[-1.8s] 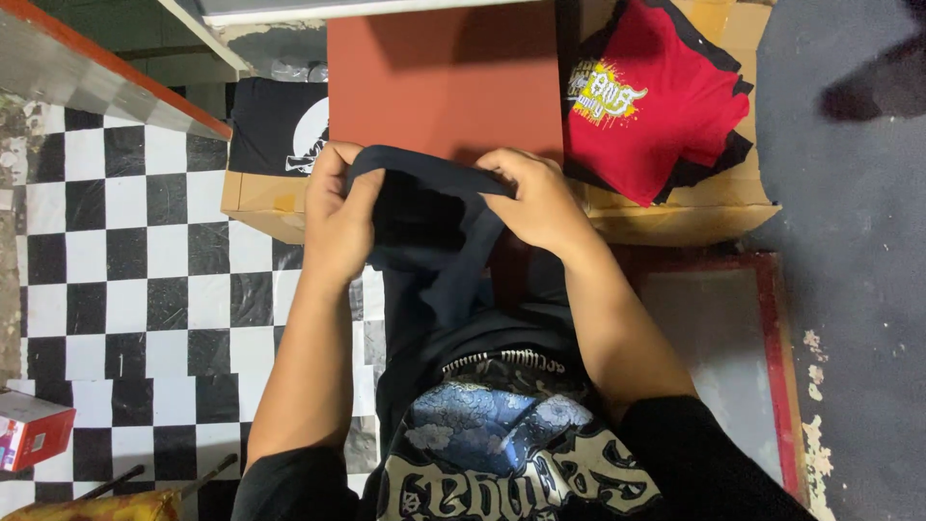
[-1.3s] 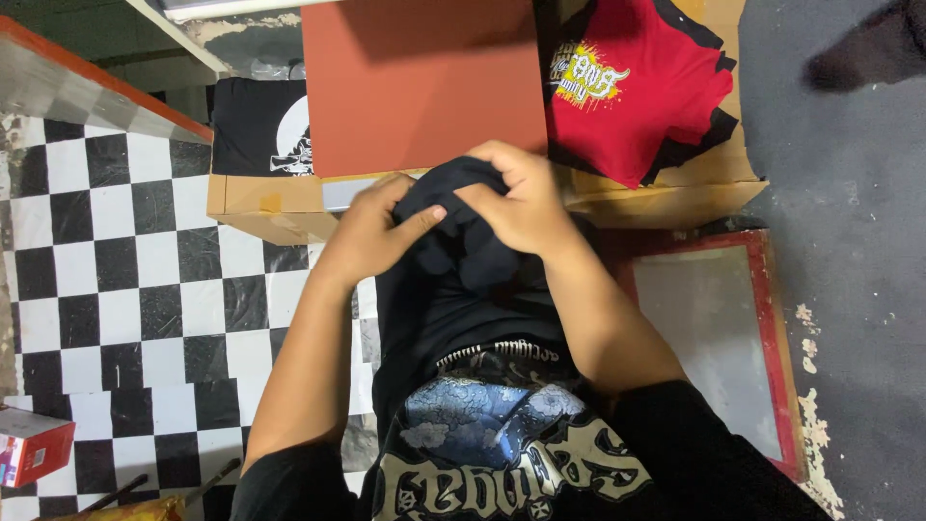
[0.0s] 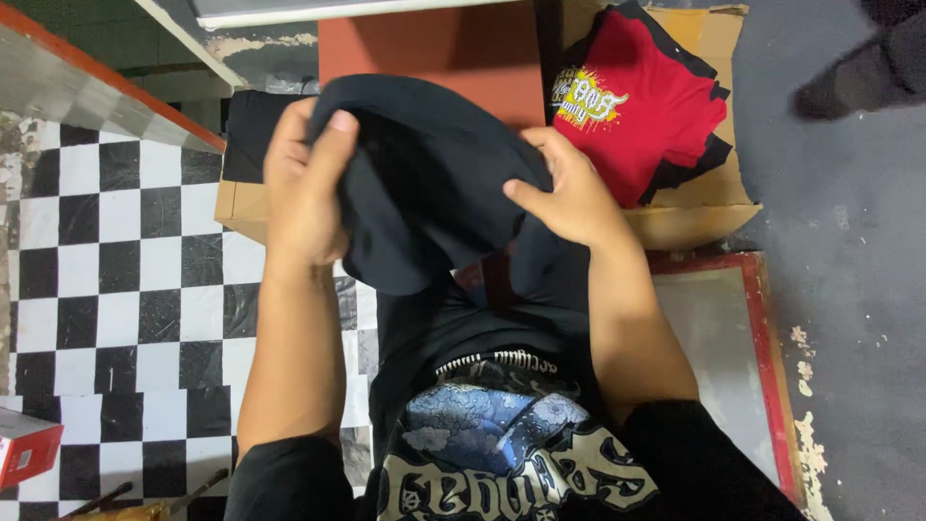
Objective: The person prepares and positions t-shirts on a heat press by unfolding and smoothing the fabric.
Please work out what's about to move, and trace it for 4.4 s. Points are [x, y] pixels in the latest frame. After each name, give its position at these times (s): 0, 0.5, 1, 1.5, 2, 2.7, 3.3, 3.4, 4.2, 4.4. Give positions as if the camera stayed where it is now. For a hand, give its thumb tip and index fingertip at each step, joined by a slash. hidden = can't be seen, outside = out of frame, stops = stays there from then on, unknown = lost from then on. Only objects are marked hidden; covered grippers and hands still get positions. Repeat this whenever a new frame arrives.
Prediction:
black printed t-shirt: [427, 181] [472, 238] [474, 223] [494, 178] [420, 154] [437, 199] [440, 197] [440, 207] [451, 170] [457, 162]
left hand: [342, 125]/[345, 110] [467, 215]/[459, 135] [476, 188]/[480, 184] [439, 195]/[444, 177] [404, 159]/[410, 141] [319, 177]/[308, 170] [422, 190]/[409, 159] [414, 183]/[409, 155] [405, 166]/[408, 146] [431, 176]/[407, 130]
right hand: [516, 192]/[513, 143] [499, 196]/[495, 166] [490, 236]/[495, 123] [531, 138]/[537, 120] [430, 199]/[457, 92] [445, 168]/[446, 124] [465, 195]/[466, 176] [455, 211]/[452, 175] [463, 211]/[480, 152] [469, 199]/[483, 140]

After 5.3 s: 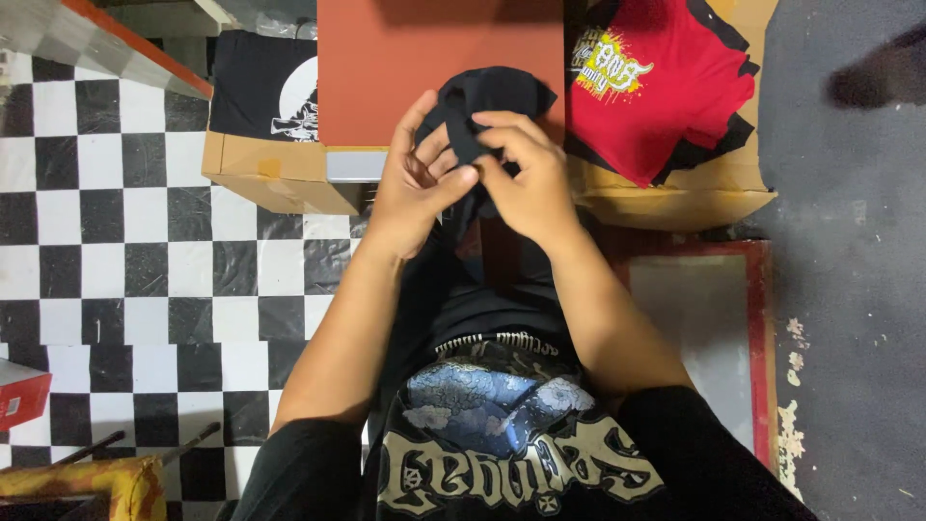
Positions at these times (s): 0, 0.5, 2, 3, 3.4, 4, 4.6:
black printed t-shirt: [480, 123] [476, 130] [475, 145] [467, 144] [470, 149] [480, 140] [458, 151]
left hand: [470, 181]/[432, 98] [457, 172]/[454, 131] [464, 171]/[455, 134] [418, 145]/[417, 139] [431, 144]/[429, 143] [428, 164]/[420, 150] [390, 157]/[371, 143]
right hand: [481, 161]/[477, 147] [480, 158]/[478, 149] [487, 161]/[490, 166] [482, 153]/[497, 110] [507, 144]/[509, 116] [560, 101]/[565, 80] [563, 105]/[584, 75]

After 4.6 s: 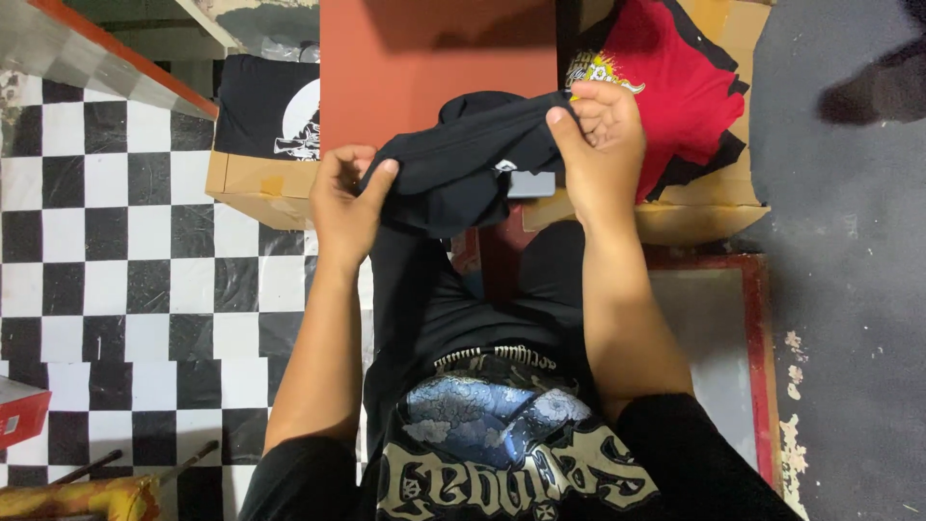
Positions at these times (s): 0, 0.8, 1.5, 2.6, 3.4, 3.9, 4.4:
black printed t-shirt: [456, 162] [463, 162] [454, 162] [466, 180] [461, 179] stops
left hand: [389, 168]/[371, 156] [377, 169]/[358, 164] [371, 152]/[364, 155] [443, 201]/[425, 182] [427, 192]/[418, 194] [420, 176]/[420, 179] [439, 195]/[423, 170]
right hand: [557, 118]/[576, 89] [547, 122]/[559, 107] [546, 133]/[548, 115] [475, 177]/[478, 160] [480, 179]/[487, 172] [475, 173]/[477, 160] [458, 161]/[453, 151]

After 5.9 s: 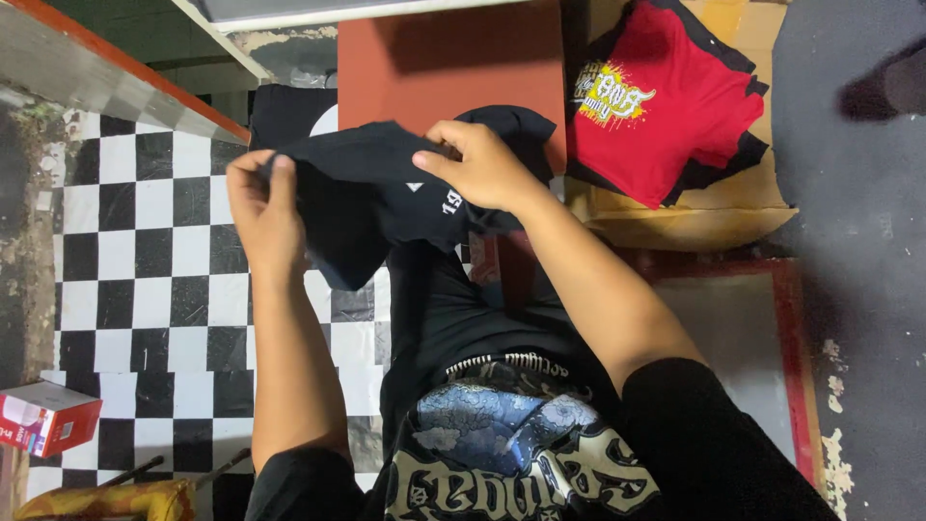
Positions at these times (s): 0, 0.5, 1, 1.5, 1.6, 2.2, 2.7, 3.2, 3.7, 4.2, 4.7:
black printed t-shirt: [391, 188] [406, 205] [381, 194] [332, 216] [323, 219] [273, 246] [194, 290] [130, 323] [139, 310] [190, 325] [190, 313]
left hand: [290, 163]/[275, 159] [349, 172]/[351, 169] [256, 171]/[258, 164] [209, 203]/[214, 194] [197, 214]/[200, 206] [145, 246]/[151, 247] [85, 298]/[82, 306] [27, 344]/outside [24, 334]/[23, 335] [129, 286]/[127, 272] [69, 289]/[68, 290]
right hand: [423, 162]/[424, 158] [410, 199]/[397, 143] [448, 168]/[435, 153] [383, 213]/[364, 158] [382, 206]/[364, 179] [267, 205]/[262, 178] [182, 222]/[174, 206] [105, 213]/[94, 198] [173, 200]/[174, 204] [159, 273]/[119, 233] [275, 247]/[240, 227]

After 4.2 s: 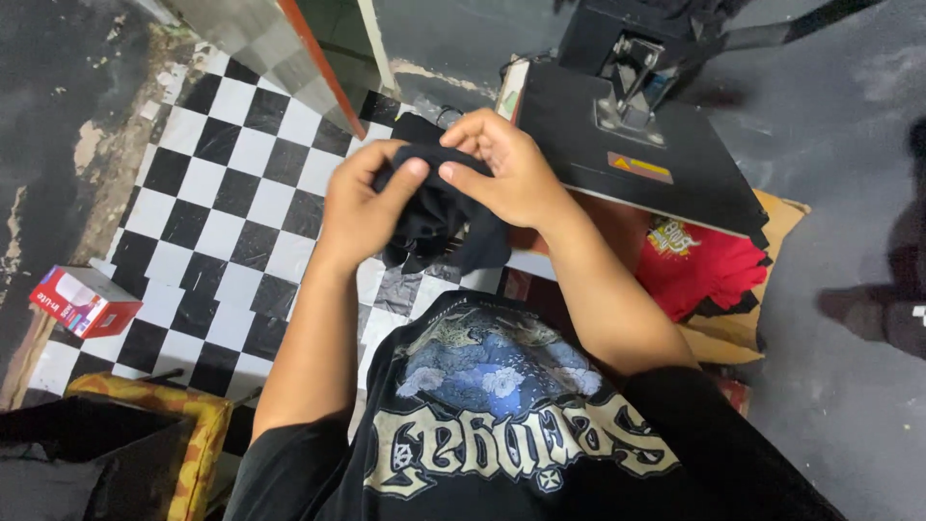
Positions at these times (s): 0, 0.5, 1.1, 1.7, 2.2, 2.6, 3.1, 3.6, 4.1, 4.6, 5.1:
black printed t-shirt: [438, 214] [393, 213] [406, 214] [427, 223] [410, 212] [393, 206] [403, 206] [426, 215] [420, 197] [418, 185] [425, 192]
left hand: [424, 171]/[423, 162] [356, 156]/[350, 156] [421, 192]/[415, 178] [424, 191]/[419, 182] [392, 168]/[385, 160] [356, 156]/[346, 148] [356, 158]/[351, 156] [423, 195]/[412, 152] [361, 205]/[352, 185] [340, 179]/[326, 178] [396, 190]/[391, 181]
right hand: [444, 172]/[443, 136] [457, 197]/[444, 172] [433, 214]/[433, 192] [451, 202]/[454, 197] [446, 202]/[448, 203] [440, 203]/[444, 207] [484, 212]/[474, 210] [443, 191]/[441, 183] [482, 144]/[481, 141] [478, 145]/[477, 142] [468, 162]/[472, 133]

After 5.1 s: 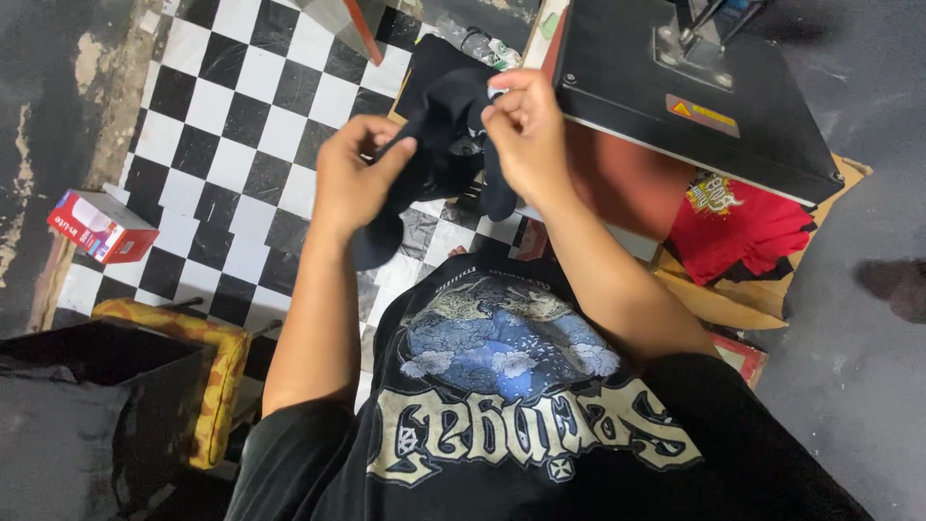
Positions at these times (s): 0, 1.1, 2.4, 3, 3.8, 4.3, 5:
black printed t-shirt: [438, 152] [430, 162] [423, 168] [448, 187] [432, 179] [416, 182] [434, 188]
left hand: [405, 149]/[399, 138] [360, 171]/[364, 174] [387, 133]/[377, 121] [445, 160]/[437, 144] [406, 148]/[403, 140] [390, 135]/[386, 125] [354, 169]/[334, 164]
right hand: [489, 117]/[496, 83] [474, 105]/[471, 95] [461, 155]/[452, 123] [451, 158]/[444, 135] [459, 182]/[462, 151] [454, 167]/[458, 161] [497, 161]/[506, 160]

